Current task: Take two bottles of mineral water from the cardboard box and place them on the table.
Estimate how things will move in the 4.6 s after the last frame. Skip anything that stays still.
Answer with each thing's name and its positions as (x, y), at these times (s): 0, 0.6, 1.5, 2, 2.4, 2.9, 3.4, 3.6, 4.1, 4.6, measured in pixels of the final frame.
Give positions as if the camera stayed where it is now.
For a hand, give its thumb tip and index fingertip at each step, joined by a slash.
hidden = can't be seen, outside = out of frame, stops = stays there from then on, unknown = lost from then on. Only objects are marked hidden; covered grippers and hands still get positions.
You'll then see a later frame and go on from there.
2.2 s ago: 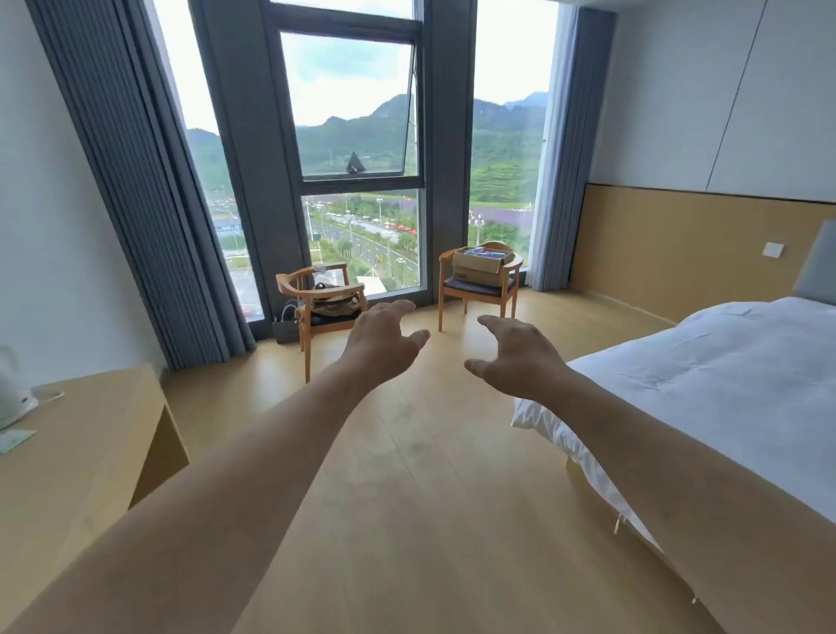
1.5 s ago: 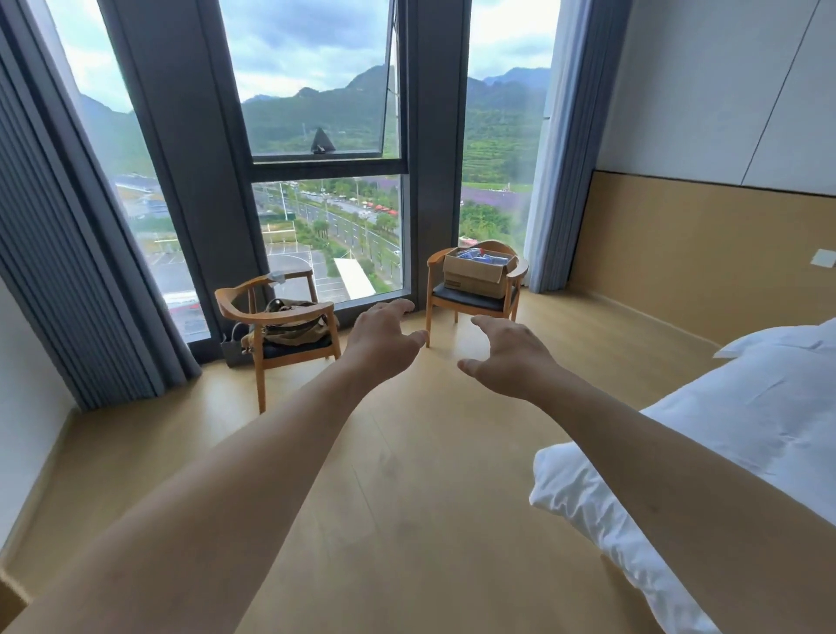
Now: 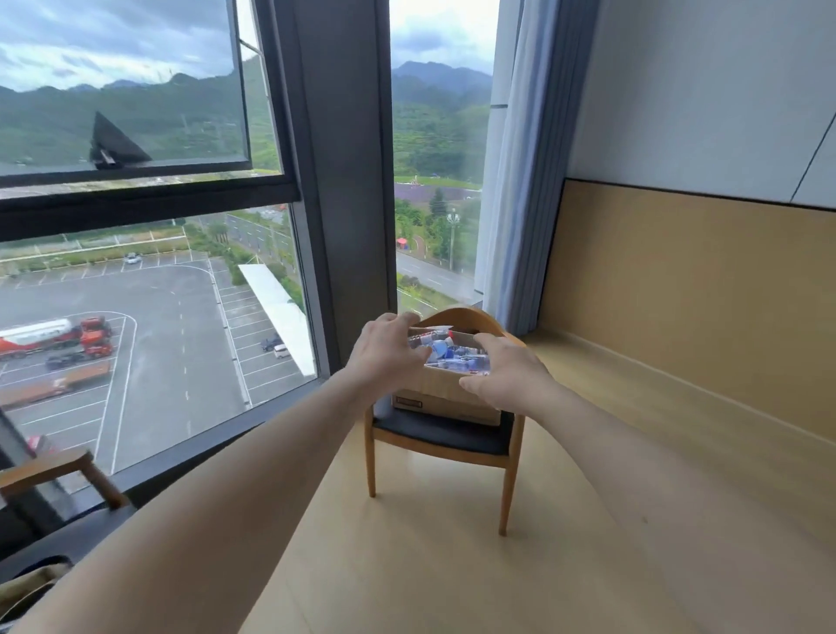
white-capped water bottle: hidden (428, 354) (428, 354) (437, 351) (435, 342) (410, 282) (298, 268) (216, 301) outside hidden
blue-capped bluish water bottle: hidden (477, 364) (477, 364) (486, 362) (469, 348) (439, 285) (336, 262) (264, 287) outside hidden
left hand: (429, 345)/(418, 316) (444, 262)/(438, 249) (440, 323)/(437, 321) (433, 359)/(435, 350) (432, 351)/(435, 341) (423, 283)/(408, 275) (311, 262)/(286, 248) (233, 288)/(193, 276) outside unknown
right hand: (457, 378)/(472, 332) (458, 279)/(467, 264) (455, 330)/(464, 327) (472, 363)/(469, 362) (471, 349)/(467, 345) (431, 288)/(436, 281) (326, 269)/(324, 258) (257, 297)/(249, 283) outside unknown

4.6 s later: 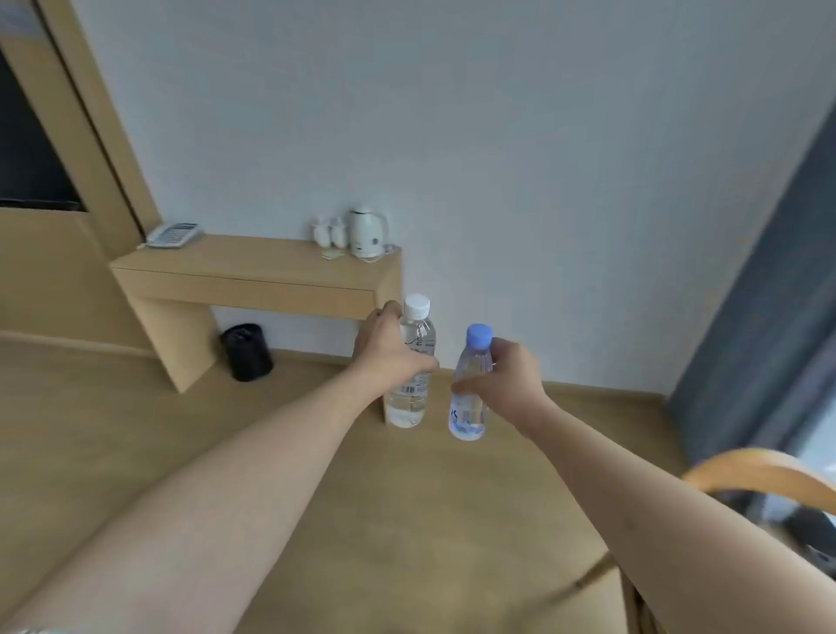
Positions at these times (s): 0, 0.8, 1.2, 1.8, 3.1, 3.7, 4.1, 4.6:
white-capped water bottle: (410, 363) (260, 271) (225, 234) (240, 220) (278, 216) stops
blue-capped bluish water bottle: (472, 383) (300, 271) (263, 235) (266, 218) (290, 217) (291, 215) stops
left hand: (439, 361)/(411, 320) (277, 263)/(254, 248) (239, 229)/(222, 214) (251, 217)/(238, 207) (285, 215)/(278, 209) (281, 214)/(283, 205) (286, 208)/(278, 203) (288, 208)/(278, 203)
right hand: (456, 389)/(471, 368) (290, 276)/(296, 262) (256, 239)/(264, 229) (260, 222)/(267, 213) (290, 222)/(297, 217) (296, 215)/(301, 213) stops

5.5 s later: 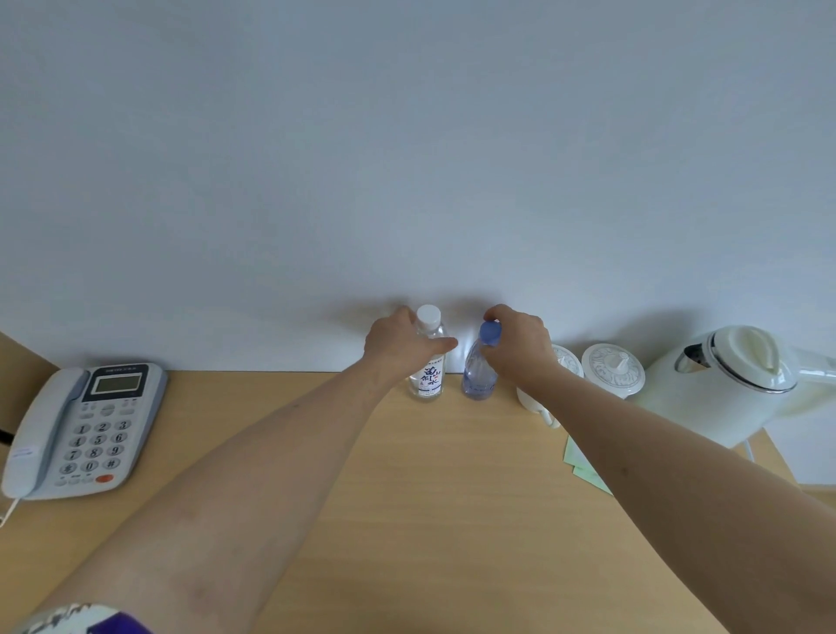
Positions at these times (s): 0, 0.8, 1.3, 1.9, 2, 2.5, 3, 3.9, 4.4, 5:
white-capped water bottle: (427, 354) (451, 348) (458, 348) (431, 348) (427, 348) (420, 351) hidden hidden hidden hidden
blue-capped bluish water bottle: (482, 362) (496, 357) (498, 357) (491, 359) (492, 358) (487, 361) (485, 383) hidden hidden hidden
left hand: (454, 338)/(420, 324) (475, 328)/(439, 325) (480, 333)/(447, 327) (451, 334)/(422, 321) (447, 333)/(419, 319) (440, 339)/(405, 314) (501, 367)/(501, 322) unknown
right hand: (492, 341)/(488, 322) (513, 339)/(505, 328) (509, 340)/(503, 328) (503, 339)/(499, 327) (503, 338)/(500, 326) (500, 339)/(506, 312) (562, 413)/(596, 377) unknown

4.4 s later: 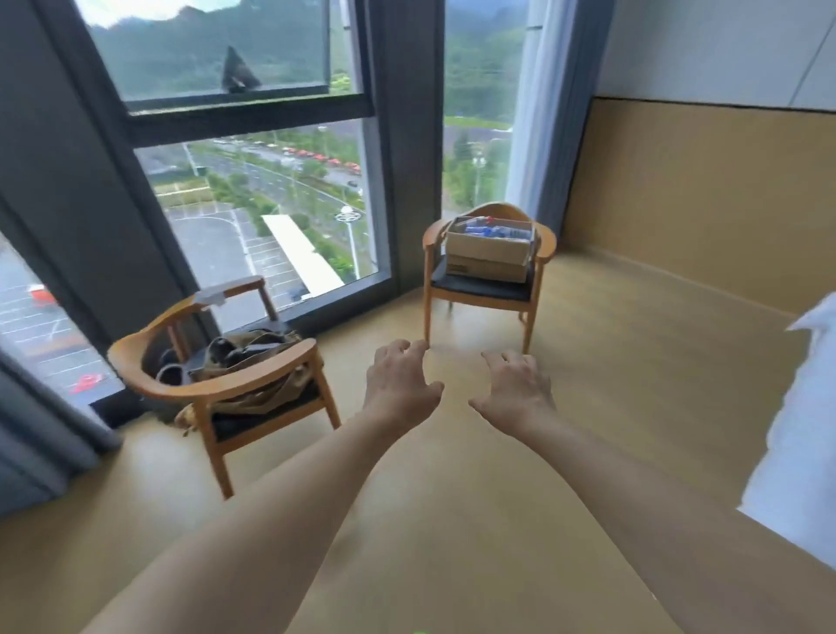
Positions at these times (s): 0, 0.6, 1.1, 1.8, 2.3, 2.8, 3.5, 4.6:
blue-capped bluish water bottle: hidden hidden (475, 235) (475, 235) (475, 235) (467, 236) (477, 207) (386, 186)
red-capped water bottle: hidden hidden (505, 239) (505, 239) (505, 239) (513, 249) (494, 216) (414, 178)
left hand: (440, 381)/(424, 341) (485, 260)/(480, 239) (485, 219)/(482, 209) (482, 203)/(479, 196) (475, 224)/(476, 220) (474, 241)/(478, 241) (478, 210)/(477, 207) (386, 168)/(372, 174)
right hand: (468, 392)/(483, 355) (498, 271)/(508, 254) (500, 226)/(508, 216) (498, 212)/(505, 207) (499, 228)/(496, 229) (493, 241)/(490, 246) (488, 207)/(490, 206) (399, 172)/(396, 170)

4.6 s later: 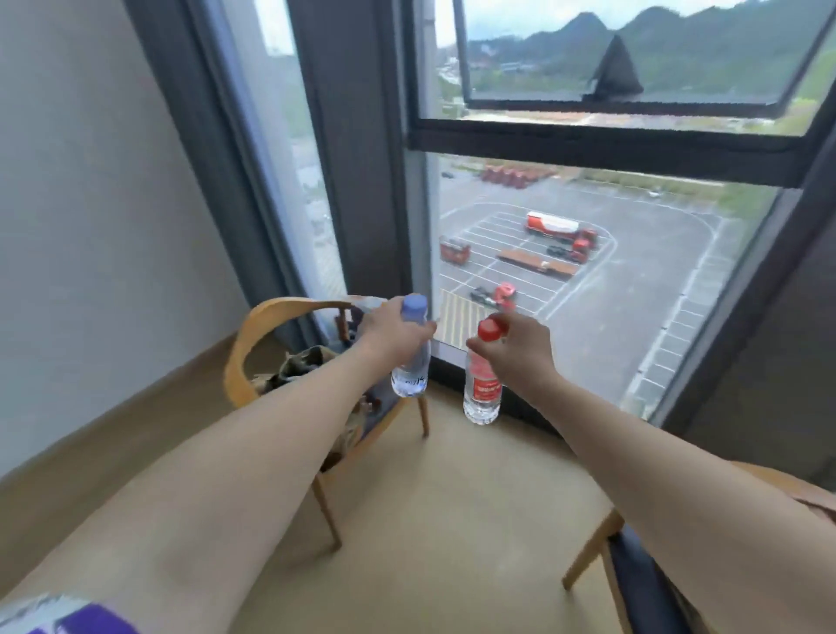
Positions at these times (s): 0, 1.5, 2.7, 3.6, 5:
blue-capped bluish water bottle: (411, 348) outside outside outside outside
red-capped water bottle: (485, 374) outside outside outside outside
left hand: (433, 318)/(416, 311) outside outside outside outside
right hand: (466, 342)/(480, 331) outside outside outside outside

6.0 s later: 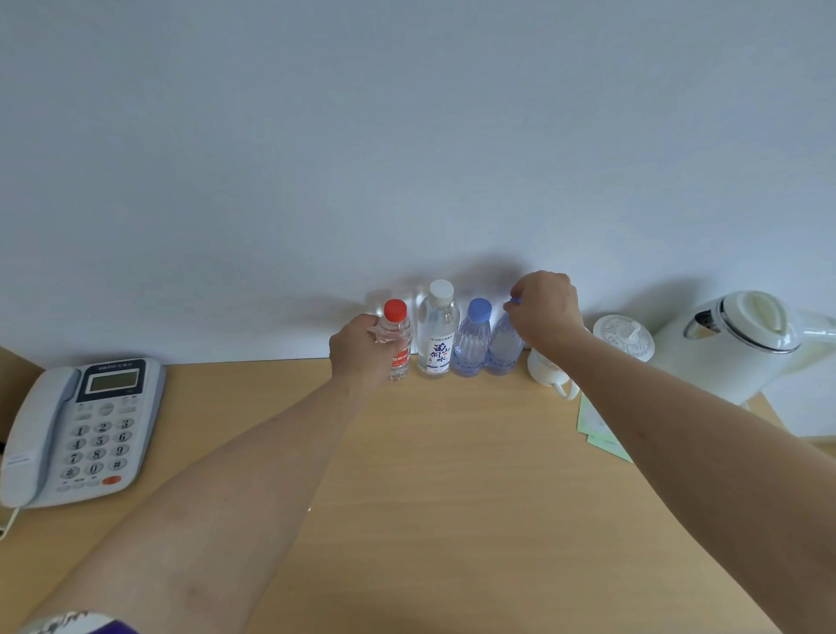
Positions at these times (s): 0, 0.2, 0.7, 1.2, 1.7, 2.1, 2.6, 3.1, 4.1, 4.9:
left hand: (406, 339)/(384, 326) (406, 340)/(386, 328) (412, 339)/(378, 323) (475, 374)/(473, 323) outside unknown
right hand: (515, 299)/(518, 302) (517, 298)/(519, 304) (511, 303)/(515, 299) (555, 412)/(583, 375) outside unknown

